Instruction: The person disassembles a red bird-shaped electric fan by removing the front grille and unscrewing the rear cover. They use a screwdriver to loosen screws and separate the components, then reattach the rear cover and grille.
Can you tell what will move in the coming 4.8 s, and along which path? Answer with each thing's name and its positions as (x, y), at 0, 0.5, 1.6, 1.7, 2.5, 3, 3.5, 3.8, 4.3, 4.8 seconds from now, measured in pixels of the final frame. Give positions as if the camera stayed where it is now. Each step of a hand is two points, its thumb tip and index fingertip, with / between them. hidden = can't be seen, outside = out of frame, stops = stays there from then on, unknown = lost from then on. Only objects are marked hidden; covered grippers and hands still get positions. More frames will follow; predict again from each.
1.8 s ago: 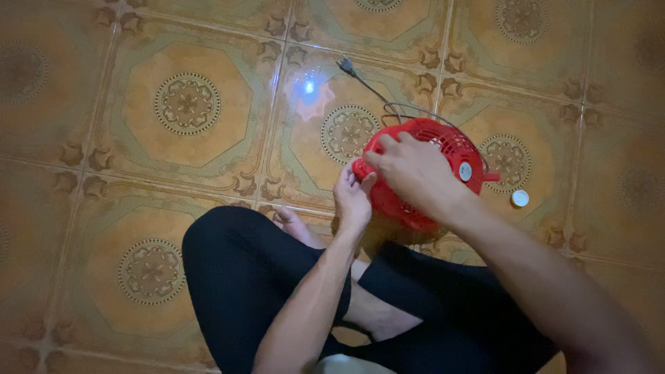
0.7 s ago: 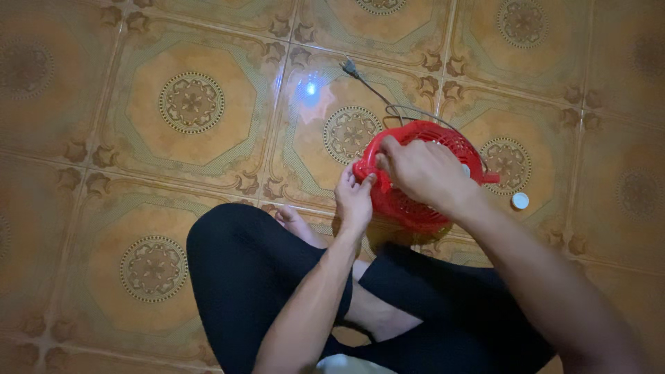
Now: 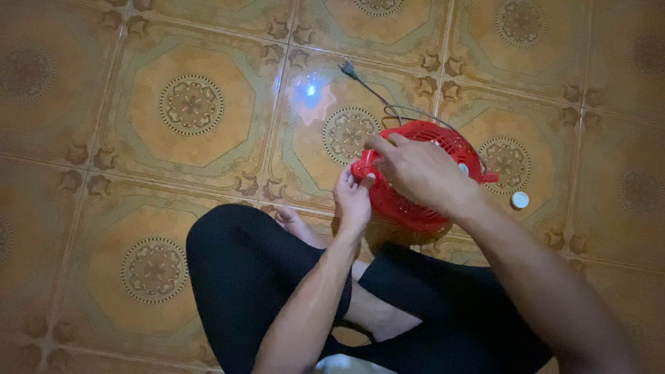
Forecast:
red bird-shaped electric fan: (424, 175) (424, 175) (420, 176) (419, 175) (418, 173) (412, 173) (407, 175) (425, 182) stops
small screwdriver: hidden hidden hidden hidden (374, 168) (377, 163) (409, 184) (469, 202) (586, 235) (590, 237)
left hand: (371, 175)/(358, 159) (371, 176)/(359, 160) (367, 175)/(356, 159) (367, 176)/(356, 159) (357, 170)/(357, 165) (349, 168)/(348, 165) (365, 167)/(366, 161) (450, 197)/(447, 182) (561, 227)/(554, 219) (559, 220)/(555, 211)
right hand: (384, 169)/(372, 143) (375, 170)/(367, 145) (376, 166)/(371, 137) (374, 167)/(369, 137) (380, 180)/(375, 171) (385, 177)/(385, 162) (399, 193)/(402, 189) (461, 203)/(456, 199) (585, 233)/(579, 223) (602, 235)/(593, 225)

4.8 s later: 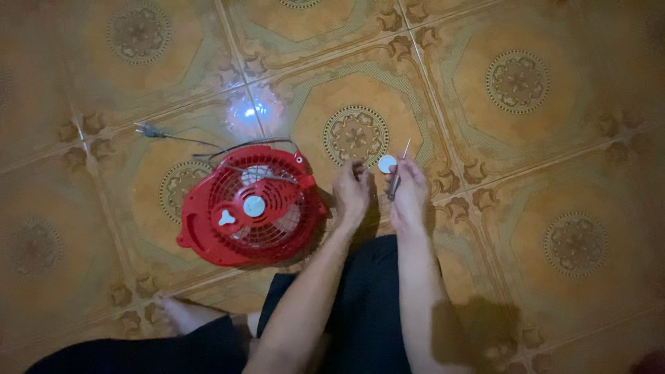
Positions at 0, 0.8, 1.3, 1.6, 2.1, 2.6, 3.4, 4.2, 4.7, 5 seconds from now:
red bird-shaped electric fan: (249, 206) (249, 206) (249, 206) (249, 206) (243, 208) (239, 211) (233, 212) (230, 215) stops
small screwdriver: (399, 170) (388, 159) (334, 178) (249, 227) (196, 277) (185, 271) hidden hidden hidden hidden
left hand: (366, 172)/(361, 164) (359, 167)/(351, 155) (286, 235)/(280, 231) (197, 262)/(194, 261) (204, 251)/(209, 240) (196, 254)/(200, 242) (208, 257)/(187, 243) (208, 259)/(180, 244) (202, 256)/(182, 244) (206, 259)/(204, 251)
right hand: (404, 164)/(398, 157) (399, 155)/(390, 152) (332, 172)/(335, 161) (256, 231)/(257, 221) (185, 287)/(189, 275) (176, 280)/(181, 268) (161, 274)/(176, 266) (156, 275)/(164, 262) (166, 286)/(161, 279) (139, 290)/(158, 270)

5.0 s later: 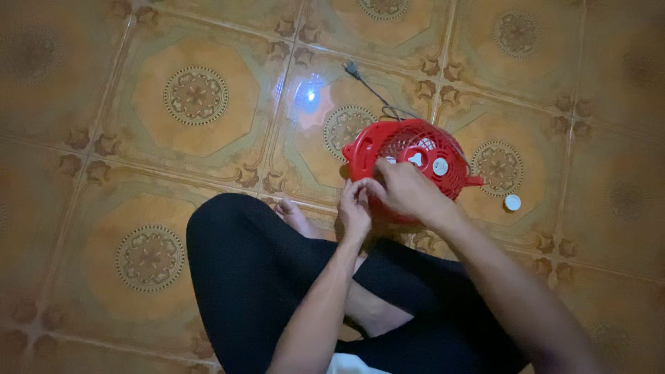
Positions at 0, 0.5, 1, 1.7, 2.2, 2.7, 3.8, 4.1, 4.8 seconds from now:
left hand: (364, 191)/(369, 184) (367, 188)/(370, 184) (364, 190)/(366, 183) (363, 187)/(366, 184) (361, 189)/(361, 185) (361, 188)/(361, 186) (366, 188)/(360, 183) (366, 189)/(359, 185) (367, 190)/(351, 182)
right hand: (366, 183)/(381, 177) (381, 181)/(388, 175) (372, 178)/(392, 182) (372, 182)/(389, 182) (381, 190)/(380, 180) (368, 186)/(384, 183) (373, 190)/(379, 175) (370, 189)/(378, 173) (376, 189)/(378, 171)

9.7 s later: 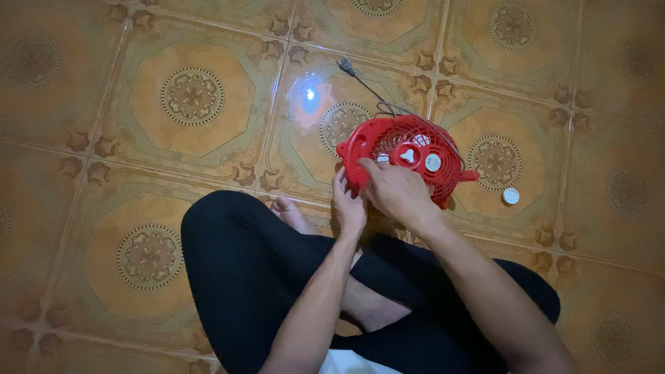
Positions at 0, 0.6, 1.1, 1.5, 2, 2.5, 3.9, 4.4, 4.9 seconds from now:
right hand: (364, 189)/(363, 160) (367, 187)/(365, 175) (360, 189)/(359, 173) (364, 190)/(362, 175) (362, 191)/(358, 173) (365, 189)/(358, 166) (364, 188)/(360, 168) (365, 185)/(366, 167) (361, 190)/(363, 176)

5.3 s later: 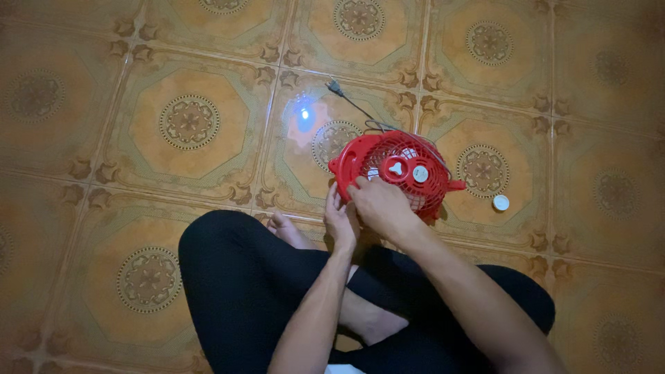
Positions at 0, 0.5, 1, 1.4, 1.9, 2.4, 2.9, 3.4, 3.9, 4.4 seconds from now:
left hand: (354, 199)/(335, 183) (352, 201)/(335, 183) (351, 199)/(335, 185) (351, 197)/(334, 183) (351, 199)/(333, 183) (337, 198)/(332, 184) (336, 197)/(332, 183) (344, 199)/(331, 184) stops

